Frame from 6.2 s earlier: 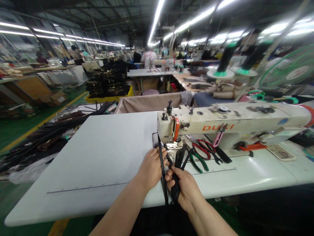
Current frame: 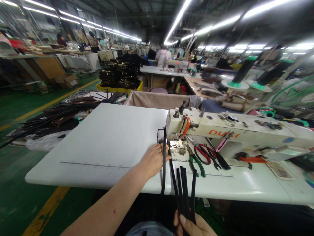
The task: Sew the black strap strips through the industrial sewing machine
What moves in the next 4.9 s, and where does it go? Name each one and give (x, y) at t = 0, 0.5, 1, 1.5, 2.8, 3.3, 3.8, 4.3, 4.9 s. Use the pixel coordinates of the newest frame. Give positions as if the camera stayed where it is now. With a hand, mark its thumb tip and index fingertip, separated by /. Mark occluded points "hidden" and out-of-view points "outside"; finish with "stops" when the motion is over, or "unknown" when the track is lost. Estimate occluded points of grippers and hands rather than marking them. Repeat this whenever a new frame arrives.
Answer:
bunch of black strap strips: hidden (189, 201) (191, 197) (188, 188) (179, 174) (178, 171) (179, 171) (182, 186) (182, 194)
black strap strip: (173, 177) (173, 180) (171, 172) (170, 160) hidden hidden hidden hidden hidden

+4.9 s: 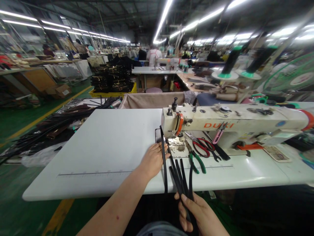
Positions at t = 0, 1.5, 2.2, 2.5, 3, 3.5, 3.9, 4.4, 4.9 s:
bunch of black strap strips: (184, 190) (185, 194) (186, 192) (186, 193) (186, 194) (188, 199) (190, 204) (191, 216) (193, 218)
black strap strip: (173, 166) (173, 167) (174, 166) (174, 166) (174, 166) (174, 166) (175, 168) (174, 174) (174, 172)
right hand: (181, 192)/(176, 196) (183, 196)/(177, 202) (183, 195)/(178, 200) (183, 195)/(177, 201) (184, 199)/(176, 204) (185, 204)/(180, 211) (187, 211)/(183, 222) (190, 223)/(187, 233) (191, 227)/outside

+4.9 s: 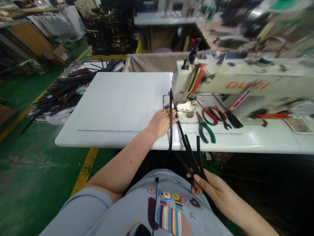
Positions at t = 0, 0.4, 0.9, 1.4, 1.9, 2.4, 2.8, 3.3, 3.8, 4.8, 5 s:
bunch of black strap strips: (196, 168) (196, 167) (197, 165) (196, 167) (196, 166) (202, 153) (198, 145) (192, 135) (188, 129) (186, 124) (186, 126)
black strap strip: (182, 134) (181, 131) (182, 129) (182, 132) (181, 139) (180, 133) (178, 123) hidden hidden hidden hidden
right hand: (194, 173)/(191, 181) (194, 171)/(190, 180) (194, 170)/(189, 178) (194, 170)/(190, 178) (194, 170)/(190, 176) (198, 153)/(194, 158) (193, 145)/(190, 145) (185, 134)/(186, 129) (182, 128)/(183, 126) (179, 119)/(179, 119) (180, 121)/(180, 119)

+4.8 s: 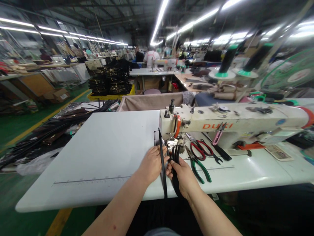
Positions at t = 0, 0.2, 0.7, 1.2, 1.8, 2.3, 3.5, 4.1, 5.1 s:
bunch of black strap strips: (176, 164) (176, 166) (183, 182) (185, 192) (187, 193) (187, 190) (201, 175) (208, 153) (199, 172)
black strap strip: (170, 161) (170, 161) (173, 172) (174, 176) (175, 179) (173, 178) (179, 178) (180, 176) (180, 179)
green-handled pliers: (198, 168) (198, 168) (198, 168) (198, 168) (198, 168) (198, 168) (198, 168) (205, 146) (206, 143)
right hand: (168, 159)/(169, 158) (170, 161)/(170, 157) (177, 184)/(173, 184) (179, 196)/(175, 194) (182, 198)/(177, 198) (192, 205)/(184, 192) (204, 176)/(206, 161) (204, 154)/(209, 146) (202, 175)/(200, 183)

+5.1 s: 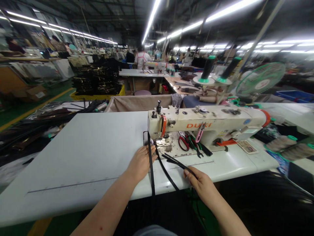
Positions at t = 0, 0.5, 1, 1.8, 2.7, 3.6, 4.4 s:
bunch of black strap strips: (184, 167) (191, 182) (187, 188) (186, 188) (181, 189) (174, 184) (170, 178)
black strap strip: (167, 175) (167, 175) (167, 173) (164, 176) (160, 184) (159, 171) hidden
right hand: (186, 169)/(185, 177) (187, 186)/(183, 197) (179, 187)/(176, 191) (177, 186)/(174, 183) (172, 186)/(171, 181) (167, 181)/(168, 171) (162, 173)/(164, 163)

